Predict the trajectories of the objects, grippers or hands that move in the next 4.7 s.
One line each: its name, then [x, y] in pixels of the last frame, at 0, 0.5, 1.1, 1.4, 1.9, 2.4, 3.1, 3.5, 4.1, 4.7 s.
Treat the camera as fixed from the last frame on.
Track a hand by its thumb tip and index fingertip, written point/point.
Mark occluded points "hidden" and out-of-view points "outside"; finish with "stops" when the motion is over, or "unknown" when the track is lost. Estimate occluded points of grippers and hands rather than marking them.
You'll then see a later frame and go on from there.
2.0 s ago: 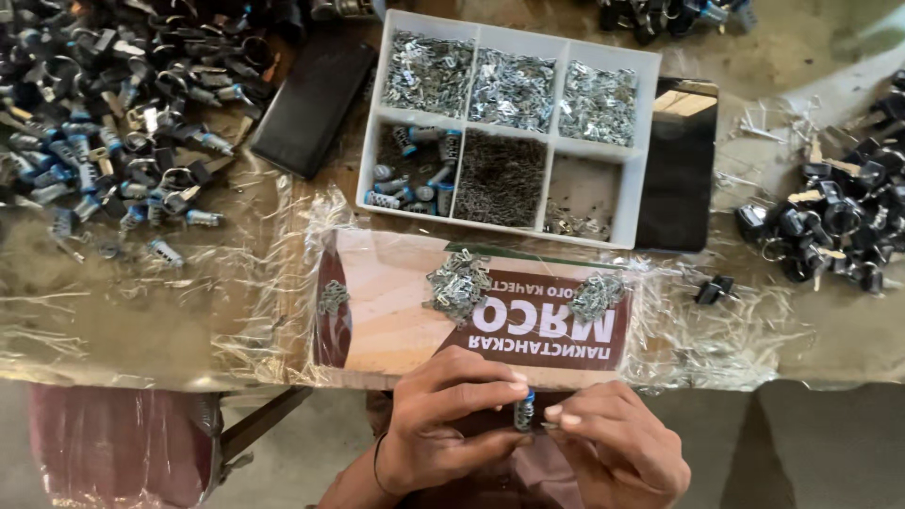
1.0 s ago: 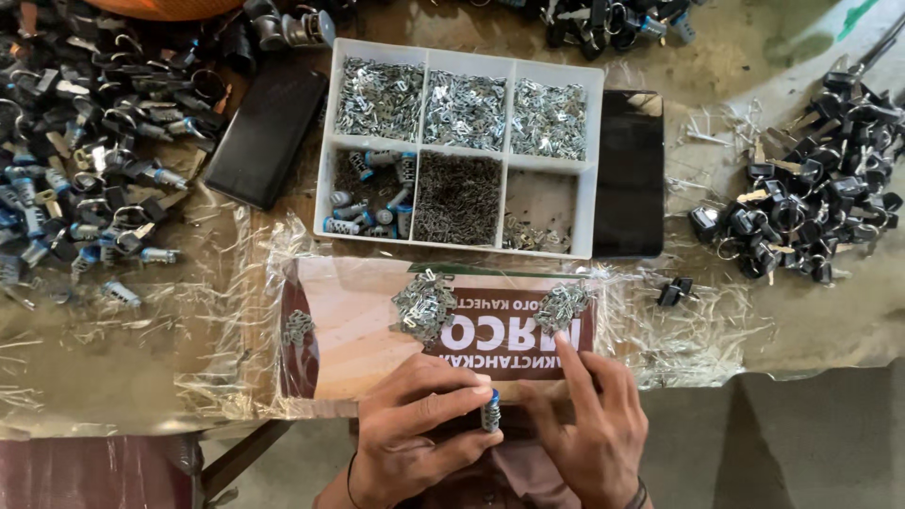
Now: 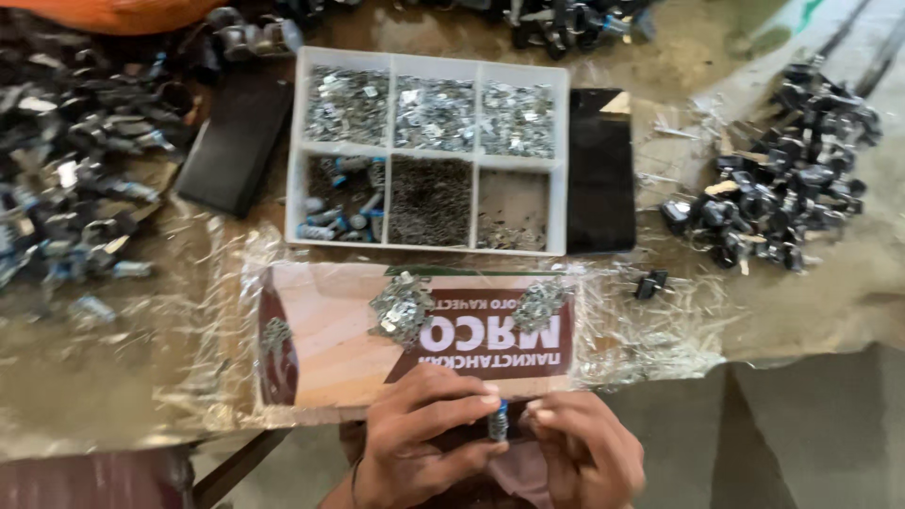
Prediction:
small metal lock cylinder with blue end: [499, 420] [500, 420] [503, 417] [495, 414] [269, 436] [367, 403] [427, 410] [482, 406] [492, 384] [483, 396]
black-headed keys on a ring: [652, 284] [652, 284] [652, 284] [652, 284] [652, 284] [652, 284] [652, 284] [652, 284] [646, 294] [556, 395]
left hand: [497, 447]/[488, 399] [496, 444]/[490, 399] [500, 440]/[495, 396] [498, 440]/[487, 397] [298, 445]/[242, 421] [385, 423]/[343, 389] [438, 432]/[411, 389] [470, 442]/[463, 394] [491, 396]/[492, 370] [471, 401]/[482, 387]
right hand: [535, 420]/[547, 415] [511, 432]/[523, 419] [522, 425]/[530, 413] [534, 416]/[531, 392] [330, 388]/[320, 327] [453, 412]/[456, 400] [451, 418]/[456, 406] [495, 405]/[499, 381] [645, 313]/[656, 295] [558, 399]/[563, 376]

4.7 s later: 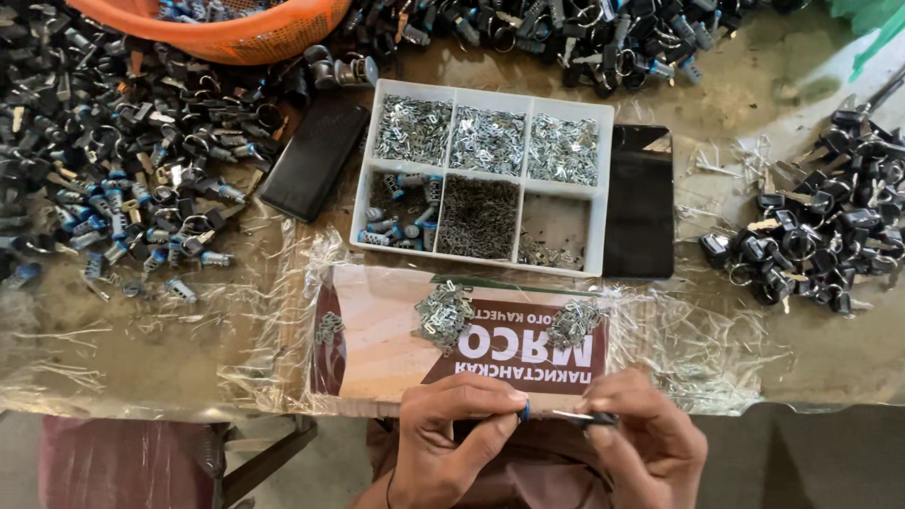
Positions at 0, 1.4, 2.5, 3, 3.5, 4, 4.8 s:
black-headed keys on a ring: [591, 418] hidden [592, 395] [586, 396] [581, 380] [590, 368] hidden
left hand: [506, 417]/[518, 403] [444, 371]/[432, 351] [564, 383]/[577, 369] [554, 390]/[562, 380] [522, 376]/[543, 367] [529, 373]/[548, 363] [400, 204]/[398, 185]
right hand: [591, 425]/[597, 402] [613, 281]/[649, 179] [594, 402]/[596, 380] [603, 386]/[572, 371] [566, 416]/[603, 352] [654, 377]/[657, 347] [662, 286]/[666, 278]

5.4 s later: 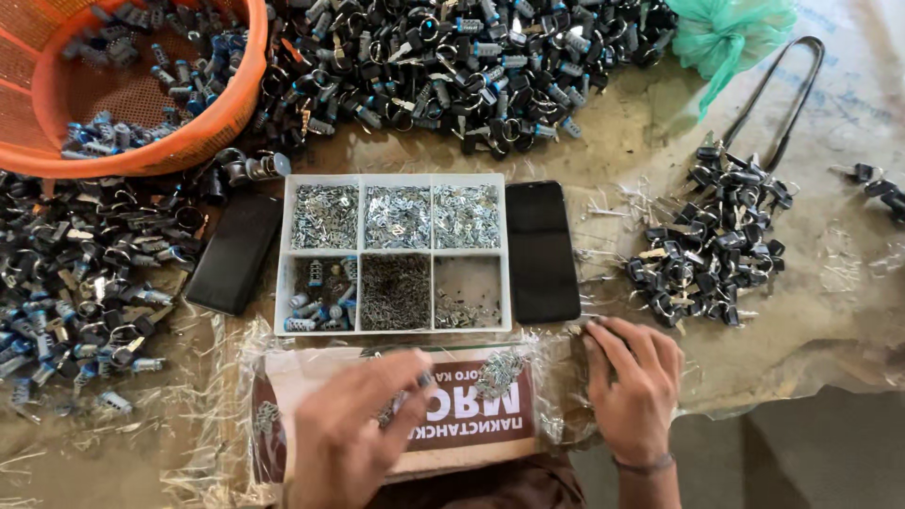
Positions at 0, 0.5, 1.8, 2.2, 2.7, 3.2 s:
small metal lock cylinder with blue end: [423, 380] [501, 392] [432, 378] [399, 306] stops
black-headed keys on a ring: [587, 329] [608, 349] stops
left hand: [424, 386]/[420, 359] [496, 417]/[492, 391] [436, 375]/[421, 349] [402, 329]/[383, 289] [410, 321]/[388, 284] [410, 316]/[383, 284]
right hand: [589, 340]/[594, 321] [507, 416]/[519, 379] [446, 373]/[464, 359] [415, 293]/[414, 271] [411, 277]/[412, 268] [445, 280]/[447, 267]

